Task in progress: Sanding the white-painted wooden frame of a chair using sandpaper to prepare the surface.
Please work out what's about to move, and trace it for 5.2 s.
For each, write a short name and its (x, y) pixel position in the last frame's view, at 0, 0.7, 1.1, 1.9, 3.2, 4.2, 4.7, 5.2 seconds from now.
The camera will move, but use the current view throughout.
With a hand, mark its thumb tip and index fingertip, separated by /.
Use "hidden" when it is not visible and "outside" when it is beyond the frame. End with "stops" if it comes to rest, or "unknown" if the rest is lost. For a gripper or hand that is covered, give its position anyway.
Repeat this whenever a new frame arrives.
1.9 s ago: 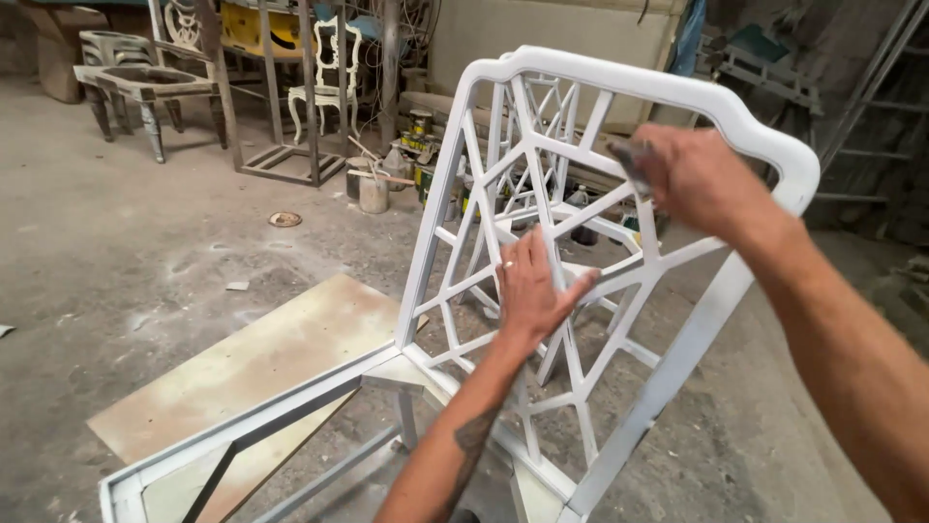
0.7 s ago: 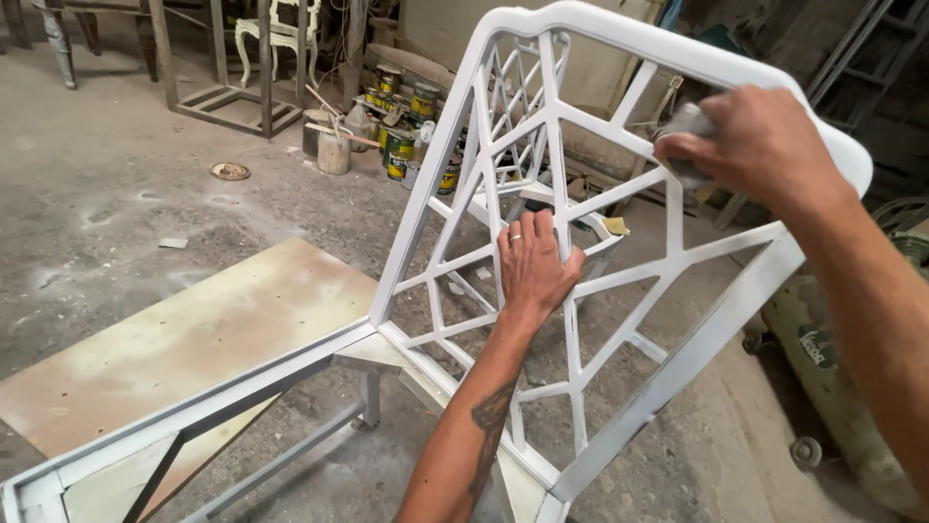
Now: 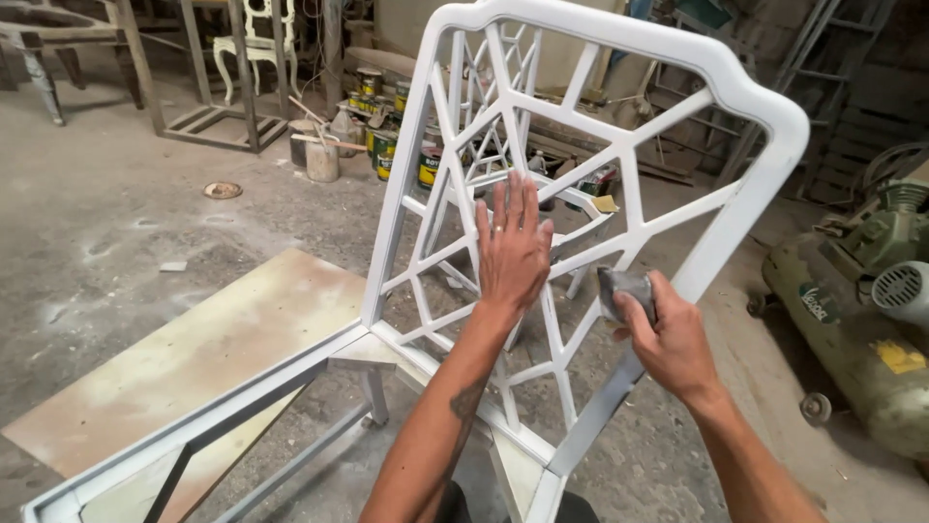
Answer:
folded grey sandpaper: (624, 295) (645, 281) (695, 225) (718, 219) (712, 216) (682, 234) (695, 206) (700, 206)
left hand: (551, 222)/(531, 180) (642, 274)/(629, 268) (705, 232)/(691, 221) (732, 218)/(715, 220) (725, 216)/(711, 213) (707, 233)/(680, 237) (709, 221)/(696, 208) (724, 218)/(709, 200)
right hand: (618, 299)/(623, 307) (646, 300)/(640, 306) (751, 243)/(761, 235) (714, 257)/(700, 263) (715, 261)/(697, 269) (711, 256)/(693, 267) stops

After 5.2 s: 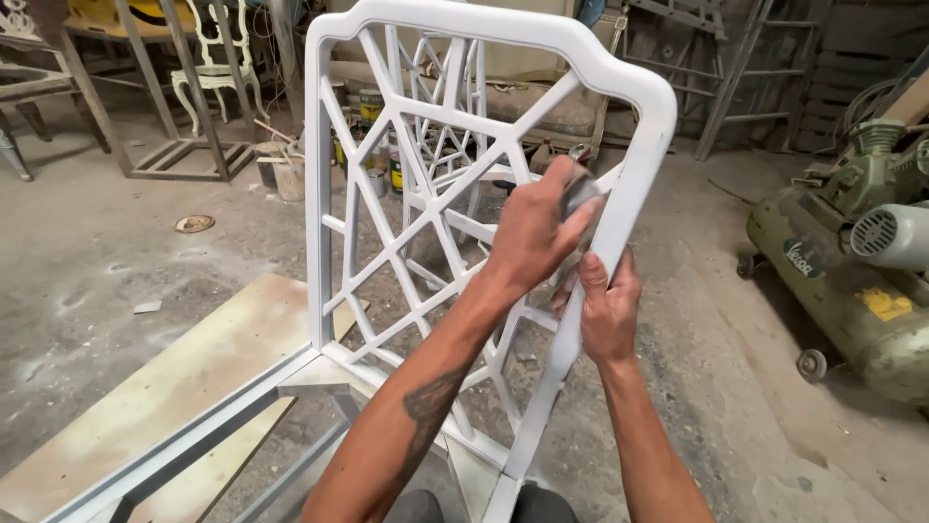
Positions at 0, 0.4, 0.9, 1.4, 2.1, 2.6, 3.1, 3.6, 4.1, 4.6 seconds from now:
folded grey sandpaper: (579, 195) (572, 211) (497, 233) (526, 238) (540, 228) (564, 203) (522, 281) (523, 251) (557, 210) (569, 186)
left hand: (604, 205)/(587, 187) (587, 219)/(575, 206) (529, 222)/(512, 227) (554, 238)/(523, 240) (576, 234)/(533, 235) (604, 213)/(547, 210) (546, 283)/(509, 292) (561, 259)/(522, 269) (592, 220)/(547, 224) (598, 198)/(568, 207)

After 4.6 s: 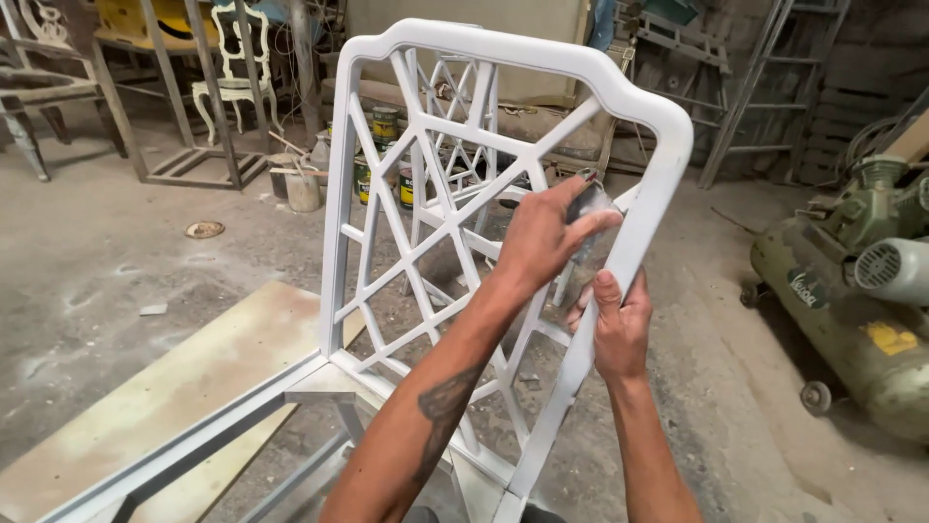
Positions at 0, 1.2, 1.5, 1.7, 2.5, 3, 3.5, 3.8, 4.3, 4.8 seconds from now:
folded grey sandpaper: (591, 205) (606, 174) (602, 177) (594, 193) (585, 215) (585, 209) (602, 213) (602, 218) (566, 227) (624, 205)
left hand: (619, 217)/(589, 225) (629, 176)/(601, 186) (623, 178)/(597, 190) (619, 202)/(597, 209) (604, 230)/(579, 225) (611, 229)/(601, 199) (594, 249)/(615, 202) (593, 251)/(616, 206) (572, 266)/(580, 225) (605, 234)/(627, 196)

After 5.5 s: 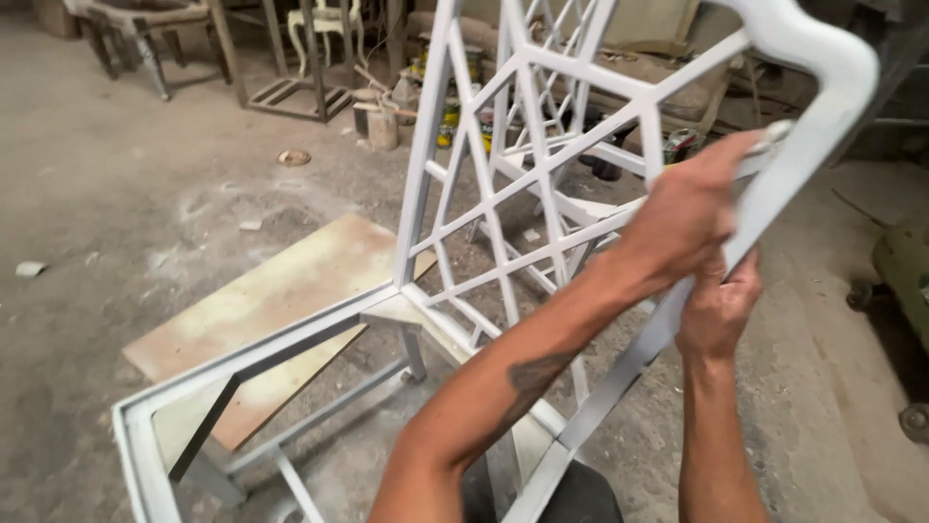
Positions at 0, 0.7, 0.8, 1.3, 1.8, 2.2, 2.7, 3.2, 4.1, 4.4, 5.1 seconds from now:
folded grey sandpaper: (761, 150) (734, 229) (728, 238) (573, 278) (518, 388) (479, 361) (504, 336) (512, 310) (516, 323) (535, 340) (550, 335)
left hand: (732, 206)/(769, 139) (728, 205)/(732, 179) (723, 216)/(723, 188) (561, 271)/(575, 256) (532, 394)/(527, 375) (477, 363)/(480, 382) (520, 342)/(502, 344) (526, 310)/(511, 311) (518, 316)/(513, 319) (550, 347)/(543, 334) (536, 367)/(561, 329)
right hand: (715, 240)/(715, 221) (704, 243)/(719, 224) (705, 244)/(727, 218) (667, 315)/(690, 290) (533, 418)/(531, 403) (511, 391)/(535, 345) (635, 361)/(643, 349) (671, 276)/(688, 270) stops

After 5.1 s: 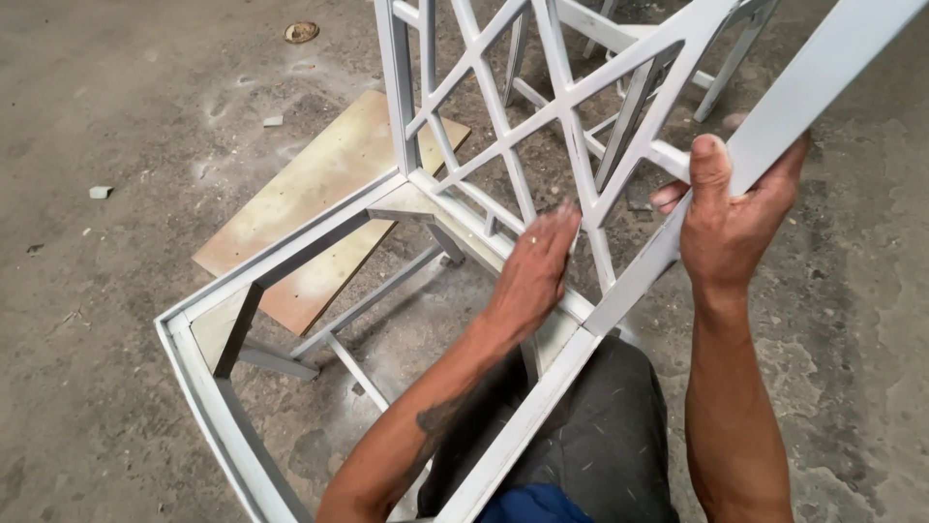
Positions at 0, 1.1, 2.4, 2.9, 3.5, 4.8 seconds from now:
folded grey sandpaper: (563, 218) hidden hidden (514, 312) (526, 294) (561, 237)
left hand: (548, 255)/(576, 209) (549, 290)/(574, 233) (531, 308)/(541, 245) (515, 301)/(508, 271) (546, 308)/(544, 293) (580, 249)/(538, 255)
right hand: (712, 133)/(746, 117) (706, 141)/(732, 135) (708, 142)/(761, 113) (513, 351)/(529, 304) (529, 301)/(521, 326) (549, 322)/(550, 332)

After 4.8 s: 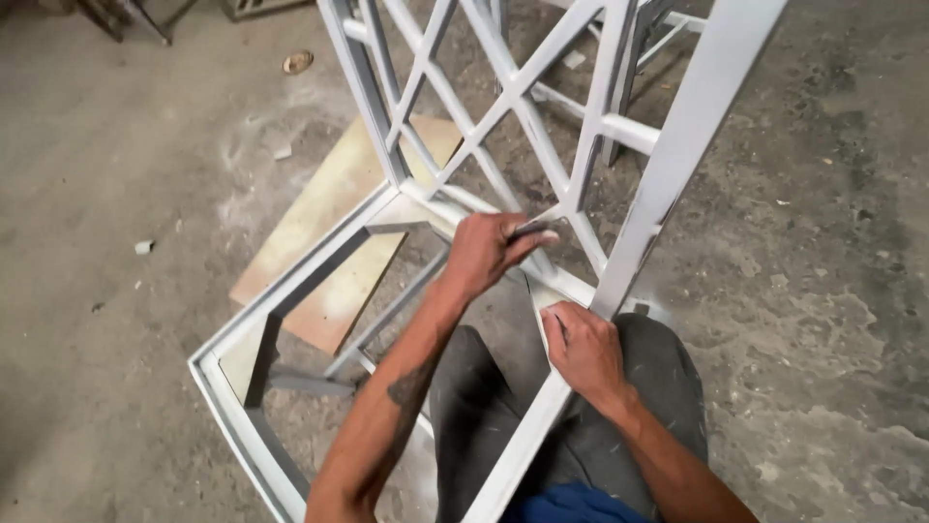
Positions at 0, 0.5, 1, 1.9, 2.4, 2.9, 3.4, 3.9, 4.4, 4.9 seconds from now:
folded grey sandpaper: (536, 228) (519, 229) (523, 216) (503, 274) (495, 256) (494, 258) (502, 249) (504, 243) (481, 207) (484, 243)
left hand: (555, 237)/(516, 249) (541, 235)/(505, 251) (549, 224)/(509, 245) (519, 279)/(496, 252) (516, 269)/(495, 237) (517, 269)/(496, 241) (520, 261)/(503, 228) (530, 257)/(509, 226) (507, 215)/(485, 187) (506, 256)/(487, 221)
right hand: (545, 314)/(549, 324) (540, 313)/(547, 325) (541, 312)/(550, 328) (519, 291)/(521, 291) (747, 290)/(709, 301) (711, 122)/(685, 109) (724, 83)/(703, 102) (720, 84)/(699, 90) (722, 84)/(703, 98) (718, 34)/(695, 62)

